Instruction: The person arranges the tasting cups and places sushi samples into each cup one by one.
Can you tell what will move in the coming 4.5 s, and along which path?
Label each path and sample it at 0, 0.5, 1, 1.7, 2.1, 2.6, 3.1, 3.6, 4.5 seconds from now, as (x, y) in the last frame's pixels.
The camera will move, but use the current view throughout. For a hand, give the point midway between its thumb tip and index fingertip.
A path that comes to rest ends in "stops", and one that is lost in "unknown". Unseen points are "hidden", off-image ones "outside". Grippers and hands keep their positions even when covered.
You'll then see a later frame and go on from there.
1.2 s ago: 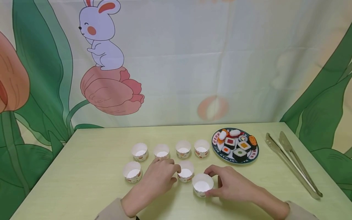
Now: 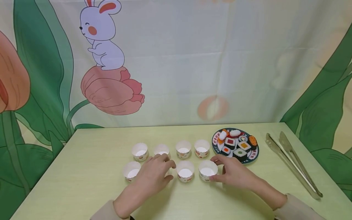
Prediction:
left hand: (170, 166) (167, 165) (165, 160) (153, 148) (144, 143) (139, 142) (138, 143) stops
right hand: (202, 164) (202, 164) (203, 162) (208, 161) (210, 160) (213, 161) (215, 160) (216, 160) (223, 158)

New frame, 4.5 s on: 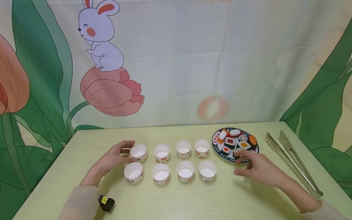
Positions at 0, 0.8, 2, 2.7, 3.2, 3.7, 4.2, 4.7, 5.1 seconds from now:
metal serving tongs: (293, 163) (293, 163) (293, 163) (293, 163) (293, 163) (294, 162) (293, 162) (298, 155) (297, 152)
right hand: (223, 158) (229, 157) (249, 147) (262, 144) (270, 147) (274, 154) (274, 155) (276, 147) (274, 145)

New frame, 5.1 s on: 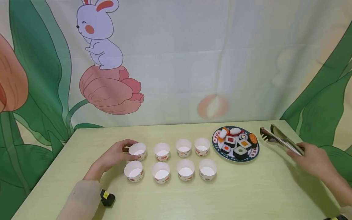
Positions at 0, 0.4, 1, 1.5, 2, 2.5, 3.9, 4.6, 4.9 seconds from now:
metal serving tongs: (298, 151) (297, 150) (293, 153) (290, 153) (289, 153) (287, 153) (265, 144) (238, 142) (229, 142)
orange-topped seaweed sushi: (253, 140) (253, 140) (253, 140) (253, 140) (253, 139) (252, 138) (227, 131) (201, 132) (192, 133)
right hand: (274, 144) (274, 144) (268, 146) (266, 147) (266, 147) (265, 148) (244, 141) (222, 139) (214, 142)

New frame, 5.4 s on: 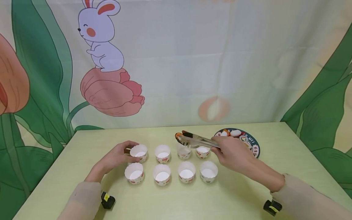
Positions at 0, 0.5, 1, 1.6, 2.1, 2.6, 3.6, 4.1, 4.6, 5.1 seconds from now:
metal serving tongs: (217, 145) (206, 145) (197, 145) (190, 145) (181, 145) (174, 146) (168, 148) (168, 148) (171, 148) (177, 146)
orange-topped seaweed sushi: (180, 137) (169, 139) (161, 140) (155, 142) (147, 145) (141, 146) (137, 149) (138, 153) (141, 151) (141, 151)
right hand: (204, 145) (194, 144) (188, 144) (182, 145) (175, 145) (169, 146) (165, 147) (164, 147) (167, 147) (169, 143)

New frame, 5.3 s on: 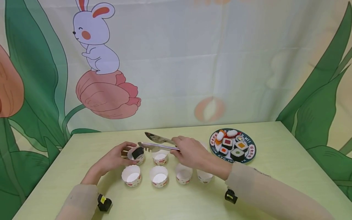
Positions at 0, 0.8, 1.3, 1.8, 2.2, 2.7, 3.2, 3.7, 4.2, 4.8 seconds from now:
metal serving tongs: (178, 146) (188, 146) (197, 145) (202, 144) (207, 143) (213, 143) (219, 143) (230, 140) (241, 137) (252, 135)
left hand: (138, 149) (140, 148) (142, 146) (148, 144) (152, 144) (156, 145) (157, 147) stops
right hand: (168, 143) (179, 145) (184, 143) (190, 143) (193, 142) (198, 141) (203, 142) (214, 139) (223, 136) (233, 134)

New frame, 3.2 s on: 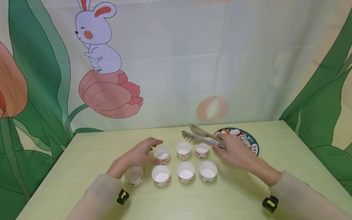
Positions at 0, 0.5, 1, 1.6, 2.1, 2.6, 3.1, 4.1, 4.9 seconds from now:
metal serving tongs: (222, 142) (232, 139) (243, 136) (255, 134) (264, 133) (267, 132) (266, 131) stops
right hand: (206, 141) (216, 139) (226, 135) (236, 133) (244, 132) (246, 131) stops

